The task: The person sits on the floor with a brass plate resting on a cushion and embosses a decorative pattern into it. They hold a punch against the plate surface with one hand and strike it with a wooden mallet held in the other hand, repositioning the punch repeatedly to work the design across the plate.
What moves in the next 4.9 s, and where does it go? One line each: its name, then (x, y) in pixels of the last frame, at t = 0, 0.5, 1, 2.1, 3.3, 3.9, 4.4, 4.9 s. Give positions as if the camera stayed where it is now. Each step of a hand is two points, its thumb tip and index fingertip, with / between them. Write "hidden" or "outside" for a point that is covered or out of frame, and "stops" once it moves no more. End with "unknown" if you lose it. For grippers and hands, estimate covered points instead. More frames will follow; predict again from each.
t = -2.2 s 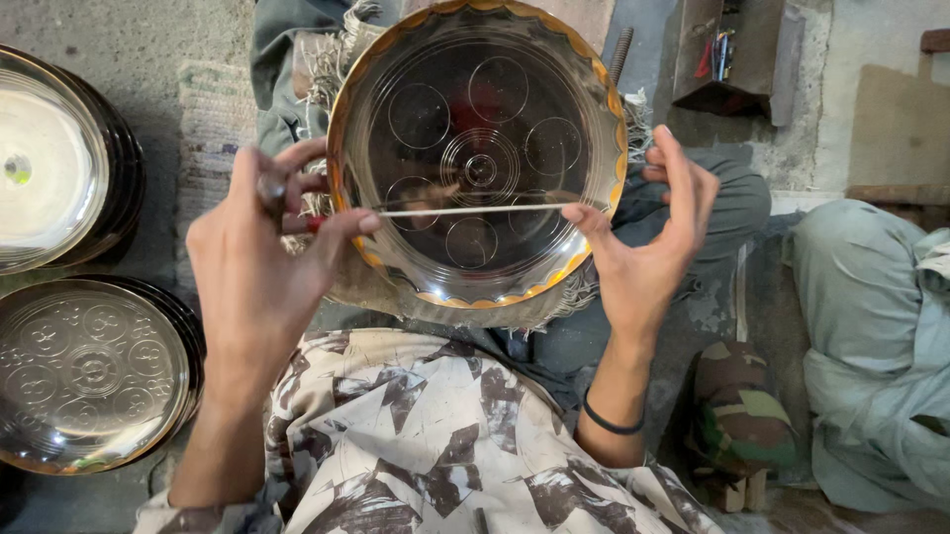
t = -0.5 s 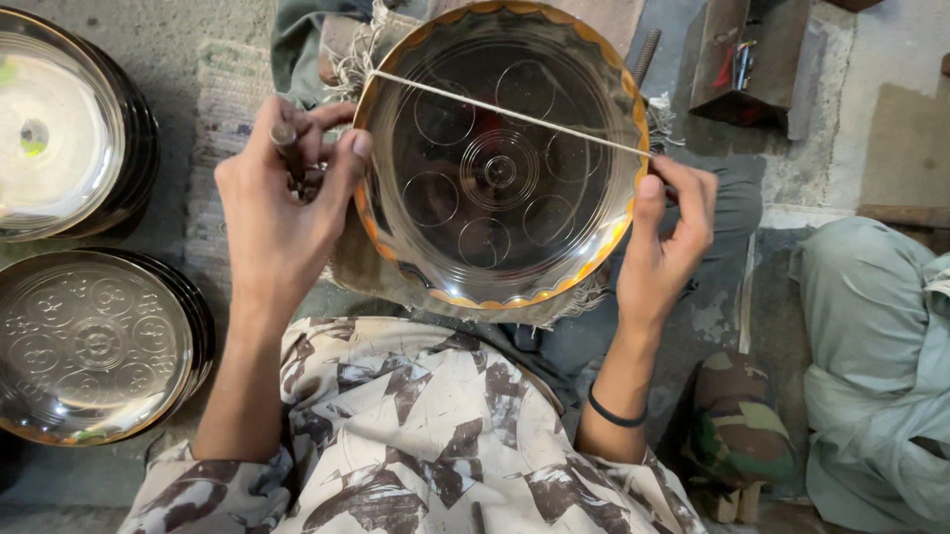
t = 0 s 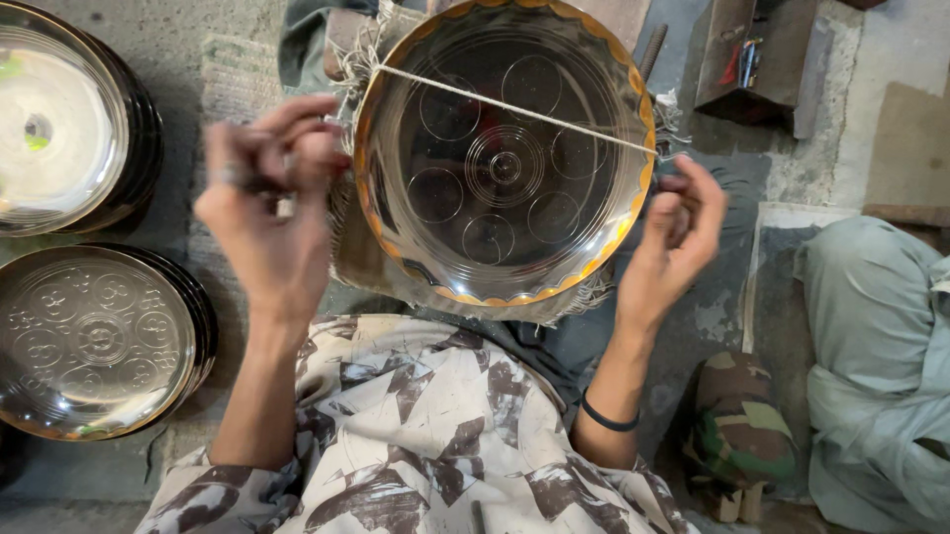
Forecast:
metal punch: (252, 181) (484, 185) (559, 140) (580, 195) (562, 202) (513, 191) (525, 209) (524, 223)
wooden mallet with red tape: hidden hidden (721, 226) (753, 154) (711, 149) (776, 172) (786, 196) (722, 179)
left hand: (311, 127)/(295, 152) (462, 224)/(495, 160) (531, 195)/(555, 145) (533, 210)/(572, 180) (494, 215)/(566, 189) (477, 218)/(516, 178) (453, 234)/(524, 197) (456, 255)/(537, 213)
right hand: (664, 193)/(677, 166) (554, 276)/(592, 238) (701, 243)/(743, 212) (718, 229)/(805, 196) (626, 229)/(688, 205) (664, 269)/(751, 244) (652, 275)/(759, 236) (594, 266)/(698, 217)

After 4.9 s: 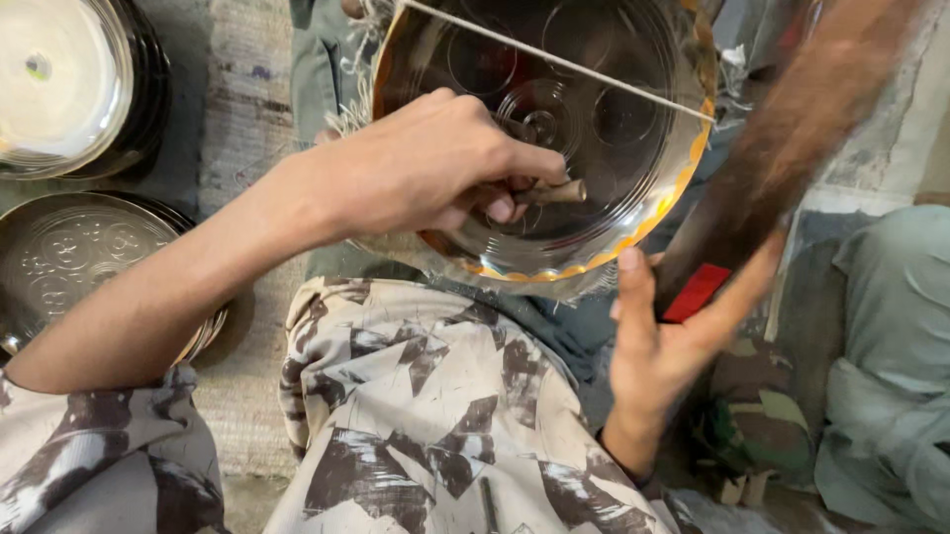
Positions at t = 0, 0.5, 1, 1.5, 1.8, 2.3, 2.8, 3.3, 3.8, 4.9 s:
metal punch: (549, 193) (545, 205) (494, 144) (514, 146) (522, 144) (501, 141) (514, 155) (545, 191) (546, 235) (541, 192)
wooden mallet with red tape: (775, 156) (593, 181) (584, 84) (620, 99) (756, 85) (565, 112) (593, 142) (660, 160) (646, 226) (635, 229)
left hand: (474, 224)/(564, 183) (457, 228)/(545, 186) (454, 197)/(486, 147) (467, 191)/(494, 147) (487, 186)/(503, 149) (471, 189)/(496, 156) (468, 200)/(509, 156) (473, 224)/(553, 179) (500, 230)/(556, 227) (469, 203)/(560, 178)
right hand: (622, 243)/(741, 196) (610, 257)/(696, 189) (629, 192)/(643, 92) (623, 204)/(695, 102) (698, 171)/(824, 102) (619, 194)/(642, 72) (629, 225)/(679, 124) (617, 263)/(709, 195) (581, 295)/(653, 257) (578, 297)/(661, 259)

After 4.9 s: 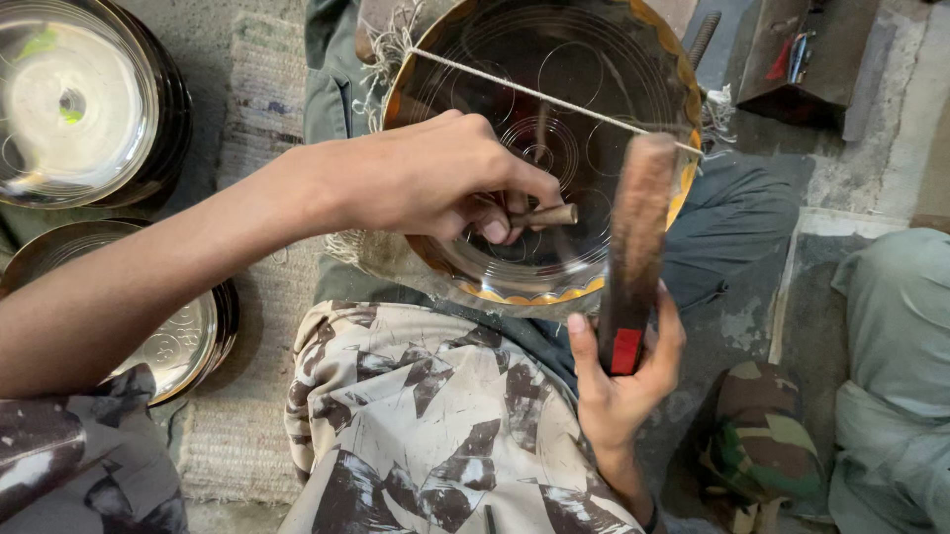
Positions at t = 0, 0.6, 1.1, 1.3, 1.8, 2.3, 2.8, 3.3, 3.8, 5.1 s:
metal punch: (542, 217) (537, 214) (490, 164) (480, 162) (454, 181) (439, 168) (476, 163) (514, 174) (514, 169) (548, 202)
wooden mallet with red tape: (635, 252) (590, 210) (589, 115) (557, 101) (487, 133) (609, 94) (524, 110) (586, 147) (620, 182) (610, 204)
left hand: (473, 228)/(561, 203) (457, 227)/(538, 202) (460, 198)/(484, 160) (448, 211)/(470, 161) (449, 206)/(450, 158) (455, 191)/(438, 170) (459, 209)/(471, 169) (479, 205)/(497, 171) (478, 200)/(507, 158) (471, 228)/(548, 191)
right hand: (580, 319)/(661, 282) (600, 288)/(663, 225) (620, 218)/(645, 121) (600, 200)/(600, 88) (617, 217)/(559, 113) (616, 187)/(596, 71) (601, 175)/(546, 50) (621, 233)/(635, 135) (632, 277)/(688, 207) (629, 286)/(685, 235)

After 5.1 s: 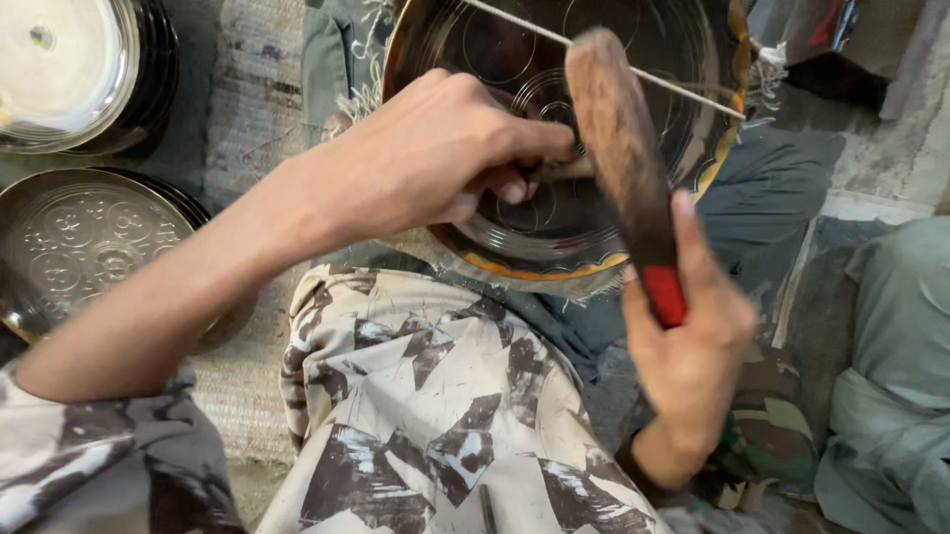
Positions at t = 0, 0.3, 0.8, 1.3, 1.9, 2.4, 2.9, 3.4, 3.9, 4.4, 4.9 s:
metal punch: (561, 171) (542, 138) (525, 130) (480, 129) (482, 126) (516, 137) (493, 164) (490, 143) (530, 154) (586, 205) (581, 235)
wooden mallet with red tape: (626, 175) (654, 106) (625, 76) (686, 75) (642, 58) (572, 94) (693, 91) (730, 77) (609, 132) (686, 202) (651, 233)
left hand: (478, 195)/(563, 158) (477, 175)/(529, 126) (480, 174)/(511, 127) (479, 161)/(483, 112) (473, 158)/(475, 120) (482, 174)/(513, 124) (492, 194)/(502, 145) (479, 177)/(488, 125) (498, 192)/(537, 133) (509, 215)/(589, 188) (515, 227)/(560, 218)
right hand: (640, 264)/(704, 212) (673, 197)/(736, 99) (642, 164)/(703, 40) (652, 163)/(752, 70) (699, 186)/(645, 71) (685, 180)/(665, 69) (664, 190)/(782, 79) (626, 113)/outside (681, 210)/(704, 121) (644, 272)/(729, 215) (611, 293)/(689, 255)

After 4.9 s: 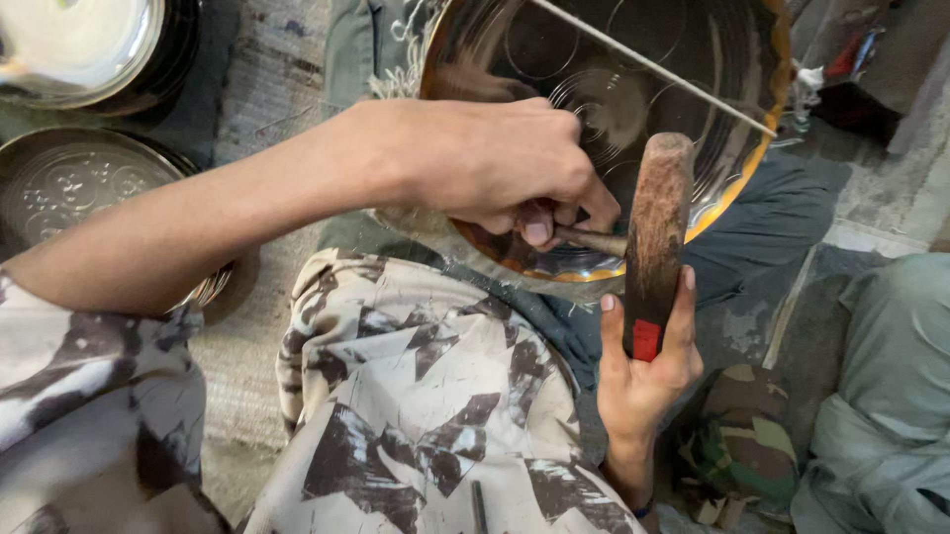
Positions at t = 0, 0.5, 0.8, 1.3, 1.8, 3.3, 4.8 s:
metal punch: (589, 240) (589, 237) (586, 242) (583, 185) (531, 125) (555, 155) (595, 215)
wooden mallet with red tape: (656, 245) (740, 247) (671, 244) (722, 208) (746, 168) (618, 130) (660, 222)
left hand: (524, 227)/(570, 222) (539, 237)/(582, 236) (537, 237)/(581, 238) (512, 207)/(593, 165) (510, 169)/(530, 122) (508, 186)/(558, 141) (549, 210)/(609, 194)
right hand: (611, 301)/(691, 270) (632, 307)/(750, 300) (612, 295)/(724, 284) (643, 288)/(722, 237) (658, 271)/(741, 227) (665, 218)/(729, 138) (636, 291)/(715, 254)

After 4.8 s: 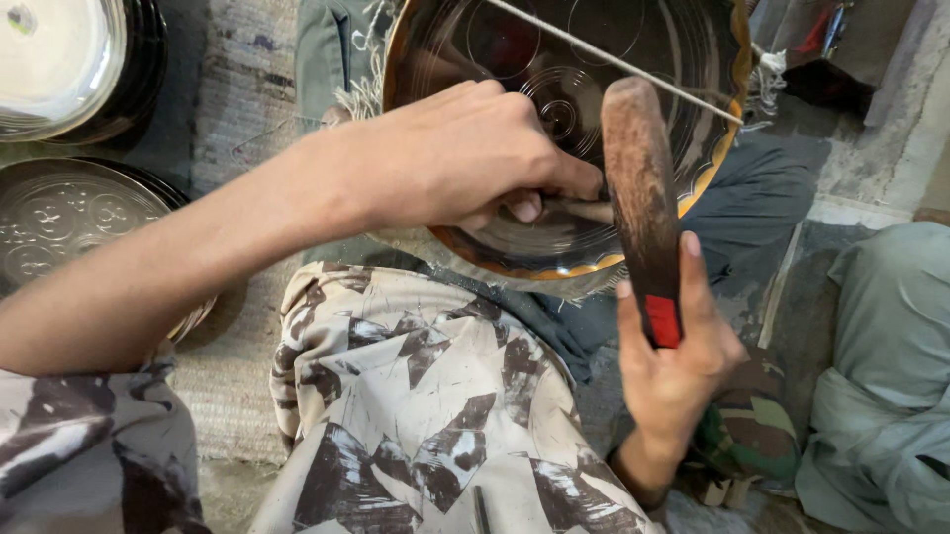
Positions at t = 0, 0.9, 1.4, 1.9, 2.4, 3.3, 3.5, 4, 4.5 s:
metal punch: (579, 209) (558, 166) (587, 196) (576, 206) (569, 162) (502, 123) (495, 113) (486, 114) (513, 137)
wooden mallet with red tape: (644, 211) (631, 163) (684, 218) (643, 217) (757, 189) (586, 100) (696, 80) (621, 56) (586, 104)
left hand: (533, 207)/(591, 188) (484, 197)/(538, 157) (509, 187)/(595, 179) (533, 193)/(606, 186) (482, 183)/(564, 138) (471, 159)/(484, 119) (488, 150)/(479, 117) (483, 147)/(468, 135) (477, 164)/(513, 120)
right hand: (626, 281)/(701, 239) (630, 250)/(709, 207) (611, 291)/(719, 267) (630, 294)/(750, 272) (690, 253)/(925, 202) (647, 195)/(681, 93) (648, 174)/(779, 43) (683, 136)/(707, 17) (679, 173)/(675, 67)

